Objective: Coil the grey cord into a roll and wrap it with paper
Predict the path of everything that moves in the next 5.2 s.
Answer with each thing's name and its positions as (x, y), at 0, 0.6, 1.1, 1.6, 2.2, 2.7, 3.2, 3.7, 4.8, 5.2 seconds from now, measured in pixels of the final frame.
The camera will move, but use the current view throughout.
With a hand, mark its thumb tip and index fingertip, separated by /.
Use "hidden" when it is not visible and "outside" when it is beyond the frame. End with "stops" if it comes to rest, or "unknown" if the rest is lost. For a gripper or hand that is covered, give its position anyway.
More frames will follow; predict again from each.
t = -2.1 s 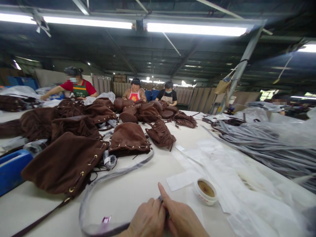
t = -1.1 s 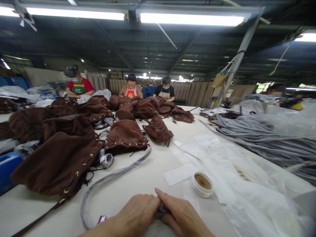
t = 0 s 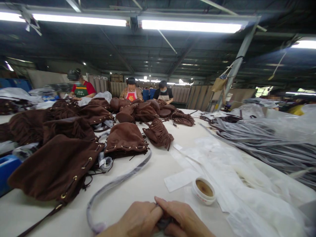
grey cord: (162, 221) (159, 214) (158, 209) (159, 205) (156, 209) (158, 208) (162, 202) (161, 220) (163, 213) (161, 210)
left hand: (156, 224)/(159, 220) (152, 221)/(156, 218) (148, 227)/(158, 218) (157, 217)/(159, 214) (142, 227)/(155, 219) (135, 221)/(152, 209) (153, 214)/(160, 210) (149, 217)/(154, 217) (156, 222)/(162, 218) (160, 223)/(166, 214)
right hand: (171, 229)/(153, 200) (171, 229)/(152, 202) (169, 226)/(155, 191) (169, 224)/(152, 190) (163, 224)/(150, 191) (160, 228)/(151, 194) (172, 223)/(155, 188) (175, 234)/(156, 201) (172, 230)/(155, 199) (173, 230)/(160, 186)

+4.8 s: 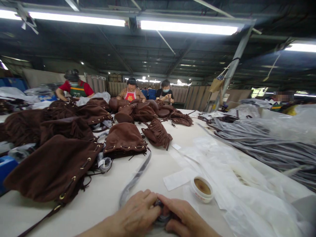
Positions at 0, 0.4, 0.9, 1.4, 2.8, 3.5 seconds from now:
grey cord: (162, 212) (160, 209) (162, 204) (162, 203) (161, 209) (163, 213)
left hand: (155, 222)/(160, 217) (158, 222)/(165, 214) (160, 220)/(162, 218) (157, 219)/(162, 217) (150, 220)/(150, 224) (154, 211)/(161, 213)
right hand: (171, 229)/(154, 199) (171, 229)/(159, 185) (172, 224)/(157, 187) (172, 222)/(156, 189) (169, 226)/(154, 192) (169, 231)/(154, 194)

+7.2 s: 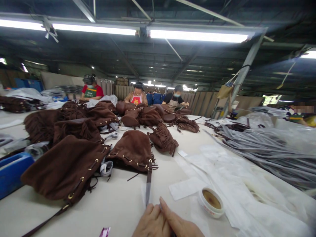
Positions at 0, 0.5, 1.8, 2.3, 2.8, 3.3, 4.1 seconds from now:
grey cord: (157, 211) (159, 204) (152, 189) (158, 188) (153, 183) (156, 185) (151, 180)
left hand: (169, 222)/(169, 220) (163, 212)/(164, 212) (138, 183)/(154, 171) (153, 186)/(158, 180) (148, 185)/(156, 176) (148, 185)/(155, 182) (148, 180)/(155, 174)
right hand: (171, 234)/(157, 203) (176, 226)/(156, 195) unknown

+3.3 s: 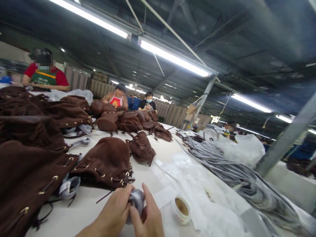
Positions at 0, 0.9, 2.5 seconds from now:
grey cord: (136, 203) (131, 197) (97, 146)
left hand: (127, 205)/(135, 199) (127, 198)/(134, 189) (99, 142)/(97, 140)
right hand: (134, 208)/(141, 186) (140, 203)/(135, 188) (167, 193)/(161, 187)

